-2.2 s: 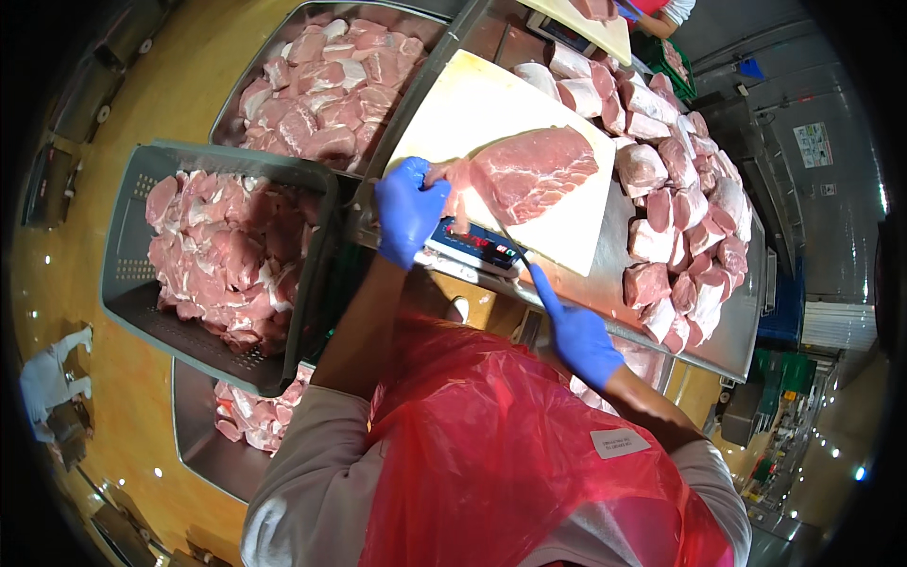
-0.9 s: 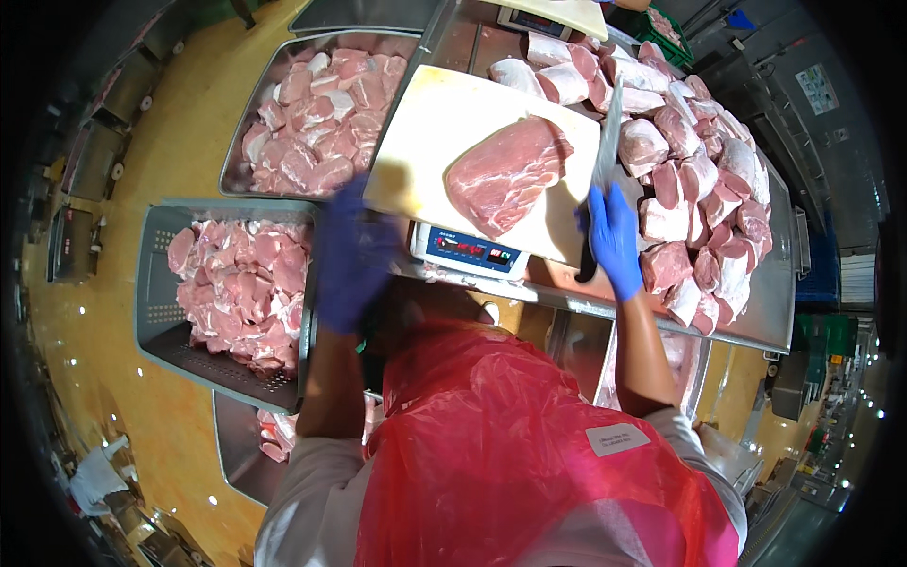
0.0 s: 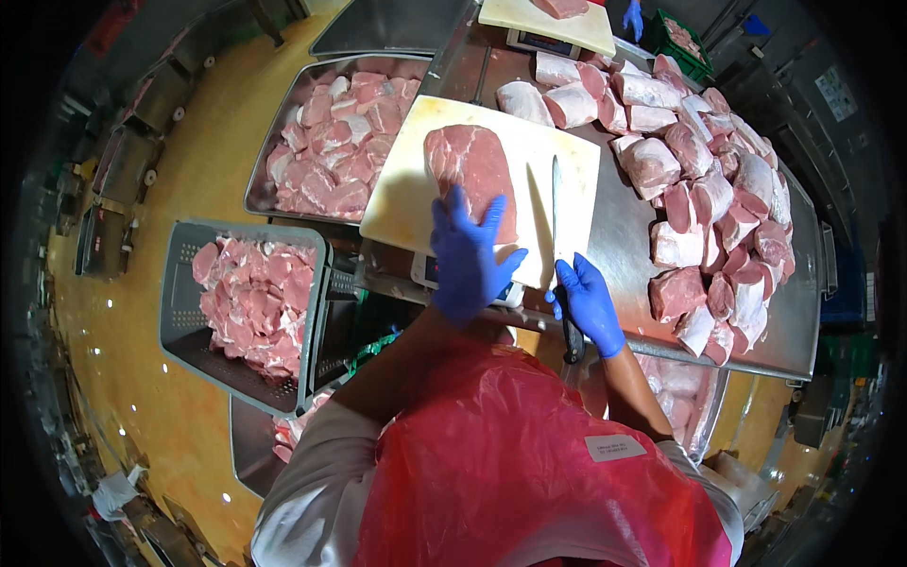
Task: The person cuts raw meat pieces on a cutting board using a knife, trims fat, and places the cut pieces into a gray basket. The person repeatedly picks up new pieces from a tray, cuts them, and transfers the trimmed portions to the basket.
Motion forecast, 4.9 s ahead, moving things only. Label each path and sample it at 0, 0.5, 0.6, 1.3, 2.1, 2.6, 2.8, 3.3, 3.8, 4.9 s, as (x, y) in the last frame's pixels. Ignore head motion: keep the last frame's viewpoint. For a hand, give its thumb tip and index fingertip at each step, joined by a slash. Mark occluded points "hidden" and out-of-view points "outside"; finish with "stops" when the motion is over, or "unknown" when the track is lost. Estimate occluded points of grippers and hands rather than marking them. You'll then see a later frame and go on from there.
black-handled knife: (561, 262) (529, 239) (498, 232) (524, 271) (474, 254) (432, 204) (421, 205) (528, 288) (596, 212) (474, 214)
large pork loin piece: (471, 177) (423, 182) (417, 186) (359, 214) (359, 214) (359, 214) (359, 214) (359, 214) (359, 214) (485, 192)
thick pork end slice: hidden hidden hidden (393, 210) (421, 234) (427, 247) (417, 251) (295, 257) hidden hidden
left hand: (511, 237)/(491, 208) (412, 238)/(393, 205) (424, 230)/(397, 199) (392, 219)/(364, 197) (427, 234)/(396, 211) (433, 255)/(413, 229) (424, 258)/(411, 242) (281, 253)/(280, 234) (335, 199)/(333, 183) (457, 214)/(432, 205)
right hand: (558, 264)/(552, 270) (546, 273)/(542, 223) (521, 268)/(505, 213) (581, 304)/(530, 262) (518, 295)/(478, 244) (458, 256)/(437, 192) (441, 244)/(419, 186) (577, 328)/(540, 280) (585, 238)/(603, 191) (486, 241)/(480, 189)

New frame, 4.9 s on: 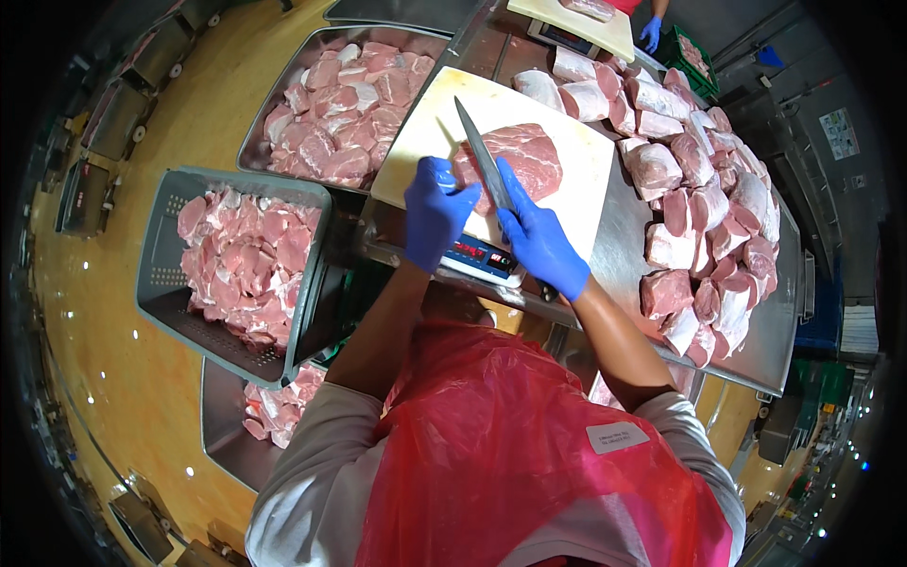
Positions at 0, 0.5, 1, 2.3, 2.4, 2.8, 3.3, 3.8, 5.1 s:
black-handled knife: (496, 187) (556, 237) (476, 188) (522, 247) (541, 270) (482, 169) (547, 277) (592, 207) (644, 269)
large pork loin piece: (513, 166) (510, 167) (510, 167) (510, 167) (510, 167) (510, 167) (510, 167) (510, 167) outside
thin pork trimming: hidden hidden hidden hidden hidden (464, 176) (359, 186) hidden hidden
left hand: (476, 185)/(453, 173) (424, 229)/(411, 220) (490, 232)/(487, 214) (431, 194)/(427, 180) (454, 196)/(443, 177) (471, 193)/(459, 192) (357, 187)/(357, 191) (280, 132)/(277, 114) outside/(395, 1)
right hand: (504, 215)/(506, 163) (577, 255)/(533, 220) (522, 234)/(482, 189) (541, 284)/(525, 233) (577, 317)/(551, 269) (503, 226)/(494, 164) (586, 328)/(557, 279) (585, 232)/(616, 181) (643, 270)/(630, 260)

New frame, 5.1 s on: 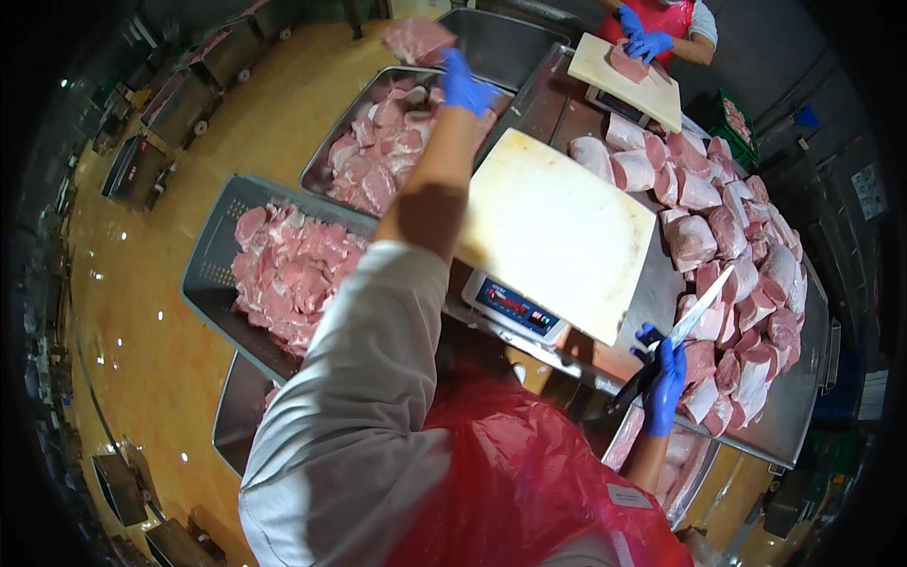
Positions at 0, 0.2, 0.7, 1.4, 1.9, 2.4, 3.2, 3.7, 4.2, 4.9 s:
black-handled knife: (670, 340) (666, 379) (654, 459) (663, 461) (681, 365) (691, 317) (677, 327) (661, 294) (680, 297) (661, 440)
large pork loin piece: (418, 40) (410, 84) hidden hidden hidden hidden hidden hidden hidden hidden
oblong pork loin piece: (697, 360) (697, 360) (697, 360) (697, 376) (580, 227) (558, 235) (558, 235) (549, 246) (259, 430) hidden
left hand: (473, 56)/(474, 61) (648, 206)/(652, 200) (691, 338)/(693, 323) (694, 364)/(691, 368) (554, 268)/(580, 218) (442, 183)/(430, 154) (508, 231)/(498, 197) (552, 253)/(533, 222) (366, 391)/(366, 356) (686, 257)/(686, 214)
right hand: (669, 341)/(659, 331) (666, 378)/(658, 368) (652, 457)/(644, 455) (662, 457)/(655, 457) (678, 366)/(670, 364) (690, 310)/(681, 317) (673, 324)/(664, 331) (653, 296)/(647, 297) (681, 286)/(674, 287) (657, 441)/(649, 442)

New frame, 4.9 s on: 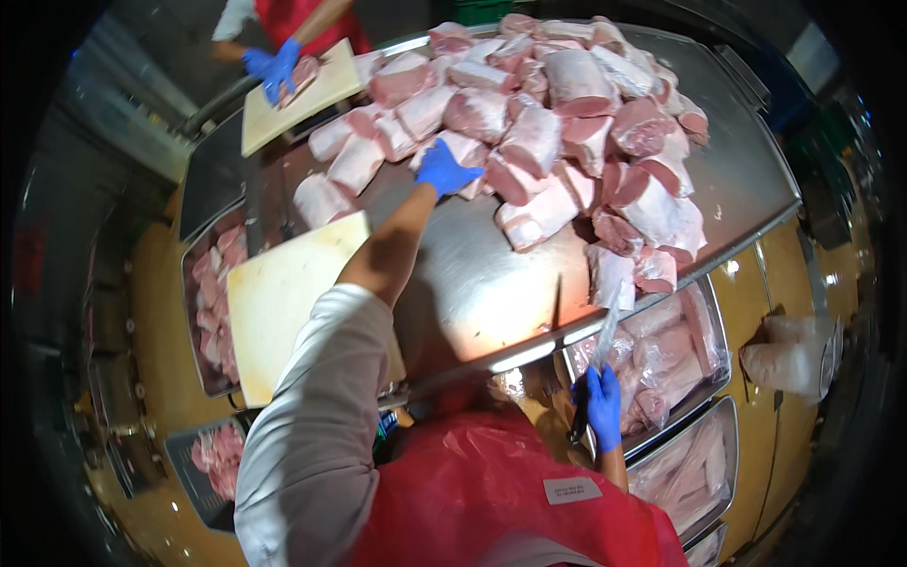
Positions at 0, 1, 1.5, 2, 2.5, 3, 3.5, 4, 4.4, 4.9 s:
black-handled knife: (597, 363) (530, 285) (393, 283) (298, 353) (331, 374) (264, 349) (423, 362) (327, 341) (347, 275) (282, 338)
fat-capped pork loin piece: (453, 160) (299, 320) (289, 325) (280, 333) (269, 346) (269, 346) (269, 346) (286, 313) (296, 324) (294, 317)
thin pork trimming: hidden hidden hidden hidden (294, 364) (294, 370) (243, 425) hidden hidden hidden
left hand: (473, 172)/(436, 137) (271, 323)/(280, 328) (258, 384)/(249, 372) (297, 371)/(283, 365) (298, 370)/(289, 366) (299, 367)/(292, 369) (240, 429)/(235, 425) (280, 273)/(279, 247) (284, 342)/(278, 338) (315, 358)/(306, 352)
right hand: (590, 369)/(585, 374) (524, 291)/(523, 298) (396, 310)/(392, 266) (338, 375)/(291, 349) (377, 389)/(321, 372) (303, 377)/(258, 344) (470, 373)/(412, 357) (316, 349)/(321, 307) (336, 282)/(336, 267) (320, 354)/(283, 335)

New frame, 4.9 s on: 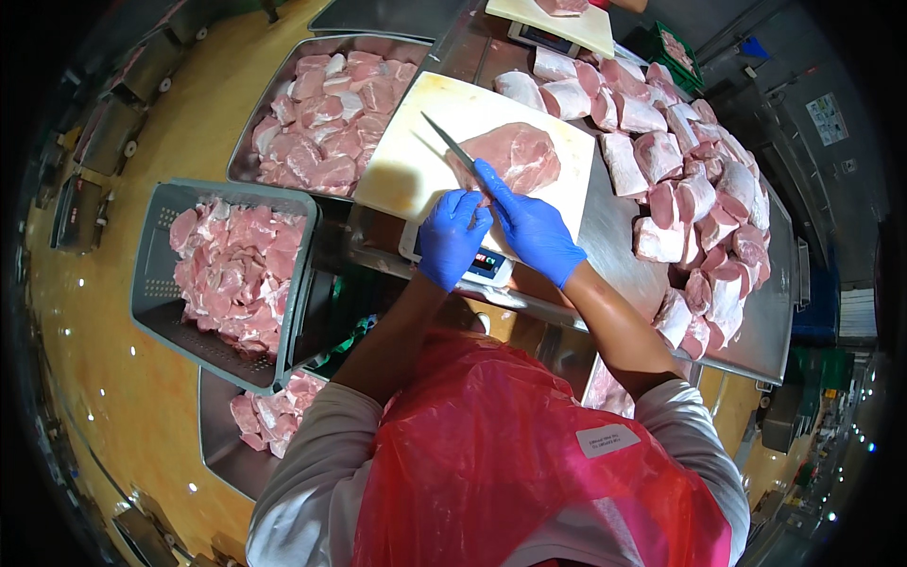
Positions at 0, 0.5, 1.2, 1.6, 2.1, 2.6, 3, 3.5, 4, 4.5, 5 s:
black-handled knife: (475, 167) (579, 243) (560, 250) (476, 198) (595, 247) (577, 195) (505, 191) (531, 266) (472, 170) (557, 279) (500, 194)
thin pork trimming: hidden hidden (459, 212) (465, 221) (233, 239) hidden hidden hidden hidden hidden hidden
thin pork trimming: hidden hidden hidden hidden hidden hidden hidden hidden (461, 194) (351, 199) hidden
left hand: (482, 209)/(479, 198) (450, 195)/(441, 180) (458, 228)/(454, 221) (463, 246)/(460, 238) (242, 272)/(241, 261) (452, 148)/(455, 126) (475, 207)/(476, 193) (455, 197)/(453, 191) (466, 202)/(456, 200) (330, 198)/(322, 195) (378, 203)/(375, 189)
right hand: (501, 210)/(483, 165) (615, 284)/(588, 236) (594, 290)/(563, 247) (512, 237)/(480, 194) (602, 283)/(603, 240) (566, 223)/(596, 166) (508, 241)/(514, 189) (566, 315)/(539, 265) (489, 227)/(478, 166) (582, 320)/(567, 277) (532, 235)/(508, 193)

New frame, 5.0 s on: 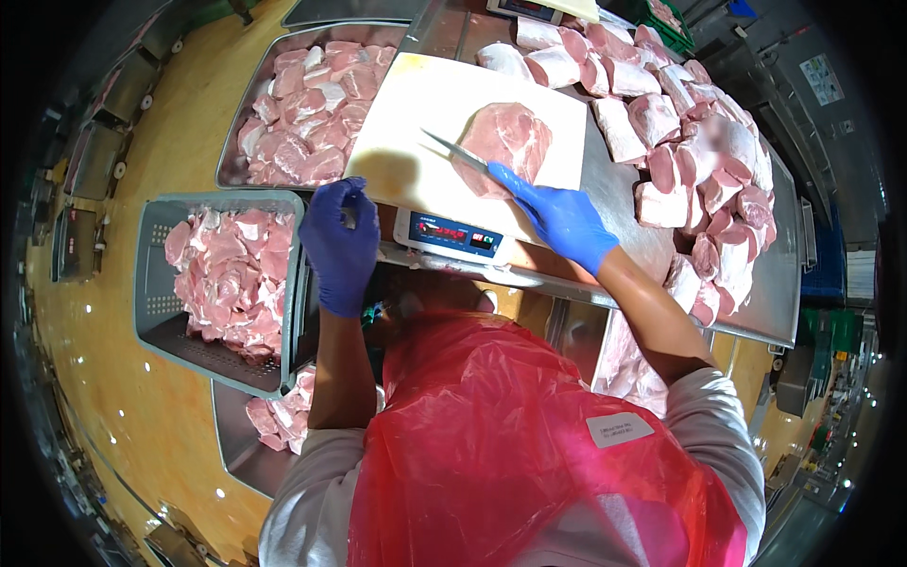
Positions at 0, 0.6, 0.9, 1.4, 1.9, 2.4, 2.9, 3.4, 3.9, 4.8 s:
black-handled knife: (489, 170) (534, 183) (484, 183) (506, 201) (632, 237) (626, 160) (560, 142) (602, 160) (659, 315) (661, 370)
fat-capped pork loin piece: (503, 147) (506, 147) (504, 148) (504, 148) (504, 148) (504, 148) (509, 147) (308, 30) hidden hidden
thin pork trimming: hidden hidden hidden (465, 214) (271, 250) hidden hidden hidden hidden hidden
left hand: (361, 195)/(357, 180) (494, 188)/(478, 194) (483, 197)/(475, 211) (452, 222)/(445, 221) (241, 263)/(243, 257) (301, 88)/(304, 79) (516, 130)/(503, 105) (293, 44)/(308, 38) (629, 135)/(630, 129) (685, 167)/(669, 157)
right hand: (528, 209)/(498, 168) (553, 224)/(542, 184) (530, 224)/(491, 181) (544, 237)/(510, 194) (643, 261)/(630, 224) (625, 149)/(612, 160) (557, 132)/(546, 129) (605, 155)/(580, 147) (658, 310)/(646, 307) (660, 368)/(651, 367)

